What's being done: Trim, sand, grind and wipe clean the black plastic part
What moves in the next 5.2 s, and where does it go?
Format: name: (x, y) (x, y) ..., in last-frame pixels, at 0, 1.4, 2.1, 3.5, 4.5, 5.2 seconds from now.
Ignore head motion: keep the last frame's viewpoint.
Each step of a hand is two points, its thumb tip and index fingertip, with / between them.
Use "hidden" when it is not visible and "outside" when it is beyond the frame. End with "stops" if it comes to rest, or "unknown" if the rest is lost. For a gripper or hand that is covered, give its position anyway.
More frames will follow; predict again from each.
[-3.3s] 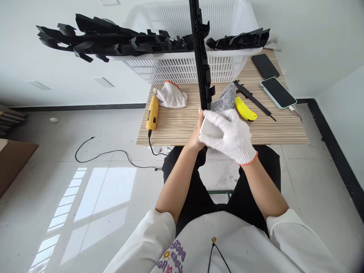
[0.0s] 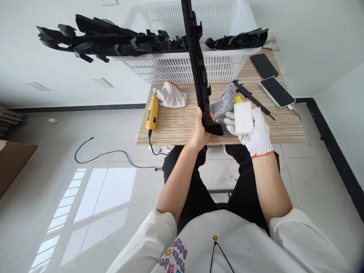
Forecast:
long black plastic part: (197, 59) (202, 60) (211, 57) (209, 63) (220, 61) (223, 61)
white and gray-green sanding block: (243, 118) (215, 112) (215, 88) (201, 101) (208, 98) (215, 90)
left hand: (197, 106)/(209, 115) (192, 108)/(211, 124) (185, 108)/(209, 122) (193, 113)/(205, 120) (194, 110)/(208, 121) (194, 107)/(209, 122)
right hand: (258, 102)/(232, 109) (211, 98)/(214, 104) (209, 76)/(216, 87) (199, 85)/(204, 92) (203, 87)/(209, 95) (220, 76)/(222, 83)

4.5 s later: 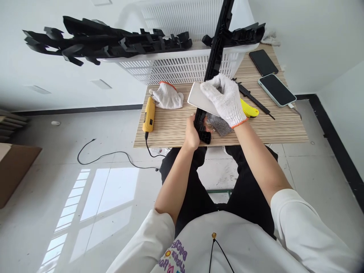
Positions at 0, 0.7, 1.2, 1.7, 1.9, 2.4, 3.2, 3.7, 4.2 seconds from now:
long black plastic part: (215, 59) (218, 60) (208, 75) (208, 73) (209, 71) (211, 71) (208, 72) (209, 68) (213, 56)
white and gray-green sanding block: (204, 99) (210, 91) (232, 90) (216, 106) (209, 112) (205, 96) (196, 109) (198, 106) (203, 99)
right hand: (197, 88)/(205, 96) (215, 76)/(218, 83) (231, 92)/(235, 90) unknown

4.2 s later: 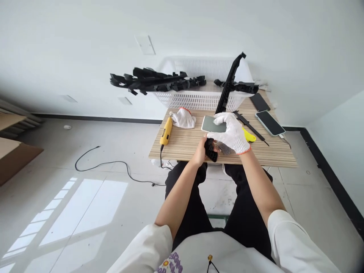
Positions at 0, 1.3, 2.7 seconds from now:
long black plastic part: (224, 99) (205, 113) (213, 122)
left hand: (206, 132)/(214, 145) (219, 138)/(216, 139) (223, 144)/(215, 140)

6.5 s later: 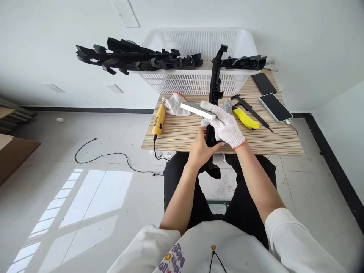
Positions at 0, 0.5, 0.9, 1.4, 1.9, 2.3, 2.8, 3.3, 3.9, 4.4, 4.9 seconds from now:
white and gray-green sanding block: (198, 111) (216, 119) (214, 124) (217, 120) (218, 120) (222, 115) (224, 112) (221, 120) (218, 129) (219, 113) hidden
left hand: (223, 142)/(209, 129) (219, 140)/(209, 129) (219, 140)/(208, 128) (219, 140)/(208, 129) (219, 140)/(208, 128) (219, 141)/(208, 129) (219, 141)/(208, 129) (219, 141)/(208, 129) (219, 142)/(208, 130) (219, 141)/(207, 129) (220, 142)/(204, 121)
right hand: (206, 117)/(200, 105) (219, 119)/(224, 116) (217, 119)/(223, 116) (220, 114)/(225, 113) (221, 116)/(226, 114) (223, 122)/(226, 117) (224, 120)/(227, 116) unknown

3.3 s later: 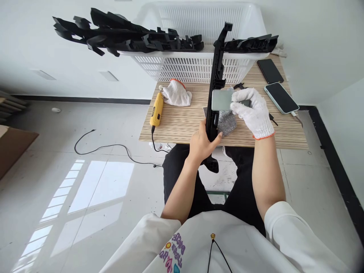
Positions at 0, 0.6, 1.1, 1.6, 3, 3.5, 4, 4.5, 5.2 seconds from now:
long black plastic part: (215, 89) (215, 92) (216, 90) (215, 92) (214, 106) (213, 118) (212, 128) stops
white and gray-green sanding block: (224, 111) (220, 121) (221, 103) hidden (245, 86) (242, 95) (238, 92) (224, 98) (226, 96)
left hand: (220, 134)/(209, 121) (220, 134)/(209, 121) (221, 134)/(208, 121) (222, 134)/(205, 112) (217, 133)/(214, 119) (217, 131)/(214, 121) (214, 131)/(215, 128) stops

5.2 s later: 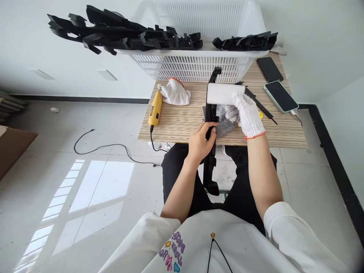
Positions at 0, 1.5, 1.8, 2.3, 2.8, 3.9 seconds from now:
right hand: (231, 87)/(230, 98) (235, 85)/(231, 98) (234, 86)/(233, 100) (236, 87)/(235, 99) (230, 94)/(231, 95) (230, 96)/(233, 88)

